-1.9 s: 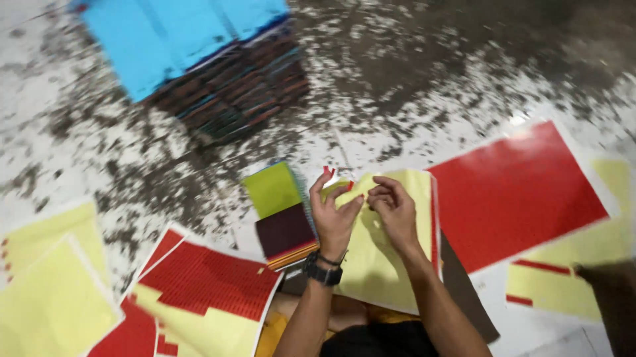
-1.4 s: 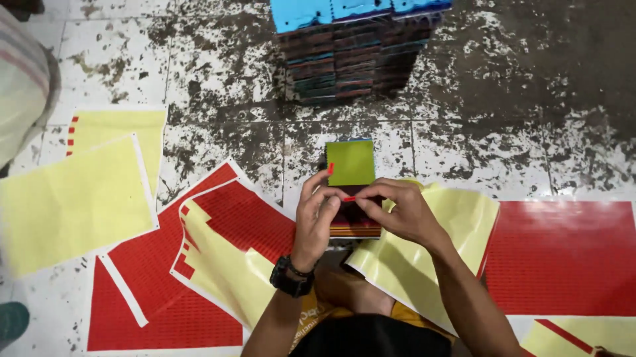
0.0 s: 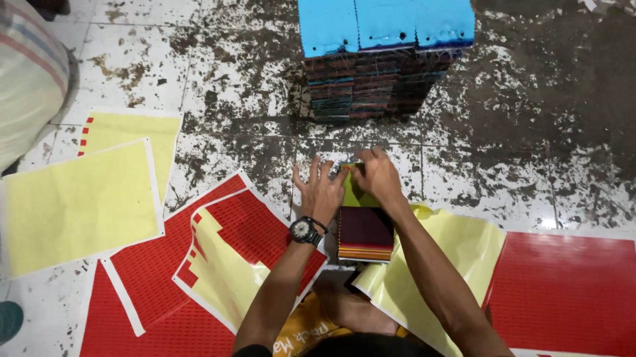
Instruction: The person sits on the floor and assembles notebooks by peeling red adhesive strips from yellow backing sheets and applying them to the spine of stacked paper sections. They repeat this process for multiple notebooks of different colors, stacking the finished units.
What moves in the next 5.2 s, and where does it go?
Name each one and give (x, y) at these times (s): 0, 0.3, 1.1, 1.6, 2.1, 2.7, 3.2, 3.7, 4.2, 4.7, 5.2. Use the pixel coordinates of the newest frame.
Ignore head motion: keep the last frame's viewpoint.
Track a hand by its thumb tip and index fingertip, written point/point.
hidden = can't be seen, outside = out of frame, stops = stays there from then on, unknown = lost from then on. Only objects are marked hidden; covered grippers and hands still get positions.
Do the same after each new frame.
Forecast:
small red sticker: hidden hidden hidden hidden hidden hidden (334, 174) (344, 175) (348, 169) (346, 169) hidden
left hand: (336, 181)/(345, 172) (333, 183)/(338, 169) (330, 183)/(336, 161) (336, 186)/(345, 163) (325, 179)/(336, 170) (332, 177)/(344, 172) (322, 180)/(331, 162) (337, 183)/(348, 160) (328, 178)/(344, 172) (326, 185)/(338, 170) (325, 178)/(332, 156)
right hand: (354, 173)/(355, 159) (352, 171)/(354, 169) (352, 187)/(351, 179) (352, 181)/(349, 176) (352, 175)/(350, 175) (355, 170)/(357, 159) (355, 194)/(356, 186) (353, 180)/(351, 179) (353, 174)/(352, 173) (357, 172)/(358, 170) (353, 189)/(351, 178)

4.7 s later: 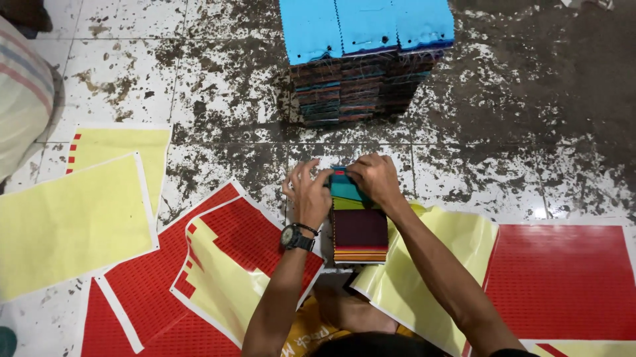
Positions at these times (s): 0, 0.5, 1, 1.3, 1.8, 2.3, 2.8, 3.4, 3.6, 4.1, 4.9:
small red sticker: hidden (326, 178) (338, 177) (339, 174) (340, 174) hidden hidden hidden hidden hidden hidden
left hand: (319, 189)/(330, 174) (318, 182)/(324, 161) (331, 183)/(340, 162) (318, 184)/(329, 177) (326, 183)/(339, 177) (330, 178)/(339, 175) (333, 167)/(334, 185) (332, 167)/(342, 185) (337, 168)/(344, 185) (335, 184)/(340, 179) (283, 304)/(284, 288)
right hand: (350, 175)/(351, 172) (347, 192)/(344, 181) (345, 183)/(344, 181) (346, 177)/(345, 176) (354, 177)/(355, 164) (355, 195)/(359, 189) (351, 186)/(349, 171) (359, 204)/(355, 203) (361, 206)/(355, 209) (358, 207)/(354, 200) (291, 306)/(302, 287)

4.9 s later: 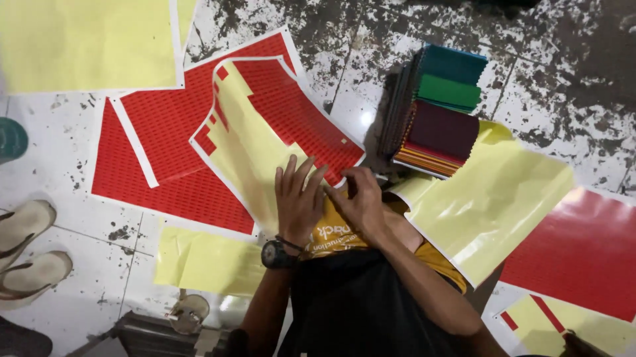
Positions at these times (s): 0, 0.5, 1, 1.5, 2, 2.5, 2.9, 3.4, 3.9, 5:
left hand: (320, 184)/(326, 167) (323, 187)/(324, 177) (324, 185)/(321, 183) (327, 185)/(315, 171) (315, 182)/(305, 167) (316, 180)/(293, 159) (314, 175)/(289, 154) (310, 175)/(278, 151) (286, 166)/(270, 150) (262, 154)/(264, 137)
right hand: (326, 189)/(342, 174) (331, 186)/(336, 183) (329, 180)/(338, 171) (333, 196)/(332, 185) (324, 176)/(328, 171) (322, 176)/(331, 162) (320, 171)/(325, 169) (319, 172)/(327, 157) (312, 180)/(322, 176) (295, 205)/(302, 196)

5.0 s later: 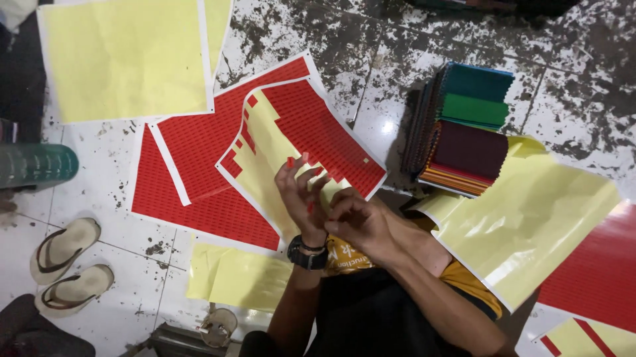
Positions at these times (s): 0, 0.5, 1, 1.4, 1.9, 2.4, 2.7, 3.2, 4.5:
small red sticker: (328, 176) (417, 146) (492, 116) (462, 73) (463, 73) hidden hidden hidden hidden
small red sticker: (319, 170) (416, 119) hidden hidden hidden hidden hidden (465, 78) hidden
left hand: (289, 177)/(290, 161) (396, 140)/(416, 146) (466, 121)/(468, 98) (430, 85)/(446, 81) (438, 78)/(455, 79) (430, 82)/(452, 64) (434, 85)/(459, 58) (449, 95)/(470, 53) (443, 87)/(463, 60)
right hand: (321, 227)/(328, 217) (430, 160)/(434, 145) (500, 129)/(497, 124) (467, 78)/(464, 75) (460, 88)/(460, 84) (477, 75)/(478, 81) (473, 119)/(479, 114) (469, 86)/(467, 84) (473, 90)/(470, 83)

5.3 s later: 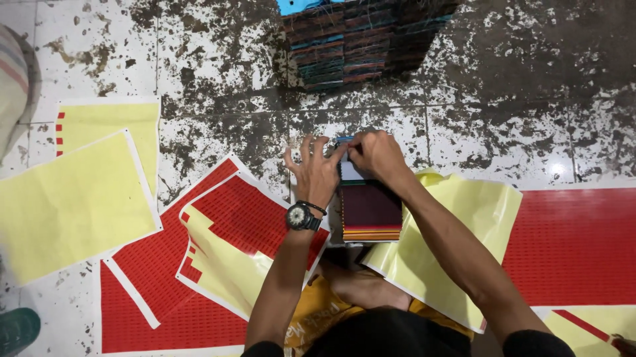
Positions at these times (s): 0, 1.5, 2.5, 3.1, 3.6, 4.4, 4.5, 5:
small red sticker: hidden hidden (337, 180) (348, 149) (346, 147) (348, 146) (348, 146) hidden
left hand: (327, 159)/(342, 150) (325, 162)/(341, 150) (340, 139)/(347, 134) (325, 151)/(332, 147) (334, 160)/(343, 153) (332, 161)/(347, 150) (332, 163)/(347, 151) (343, 134)/(351, 127)
right hand: (352, 158)/(353, 153) (352, 146)/(351, 147) (351, 174)/(346, 170) (354, 152)/(351, 152) (353, 153)/(350, 152) (361, 145)/(365, 143) (358, 145)/(365, 145) (351, 174)/(347, 171)

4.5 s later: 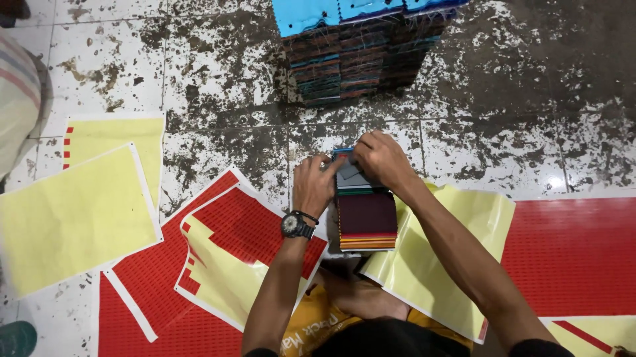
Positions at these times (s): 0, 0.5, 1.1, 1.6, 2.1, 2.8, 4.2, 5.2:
partly peeled red sticker sheet: (245, 253) (245, 253) (245, 253) (245, 253) (245, 253) (245, 253) (241, 265) (225, 275)
small red sticker: hidden (338, 183) (342, 156) (342, 157) hidden hidden hidden hidden
left hand: (328, 172)/(342, 161) (338, 145)/(346, 138) (322, 163)/(330, 159) (331, 167)/(341, 160) (332, 164)/(344, 160) (349, 180)/(353, 175) (269, 288)/(264, 277) (272, 285)/(270, 282)
right hand: (353, 155)/(360, 155) (346, 182)/(342, 180) (347, 158)/(348, 159) (358, 162)/(357, 148) (362, 180)/(363, 176) (359, 196)/(367, 195) (278, 275)/(284, 266) (287, 288)/(277, 275)

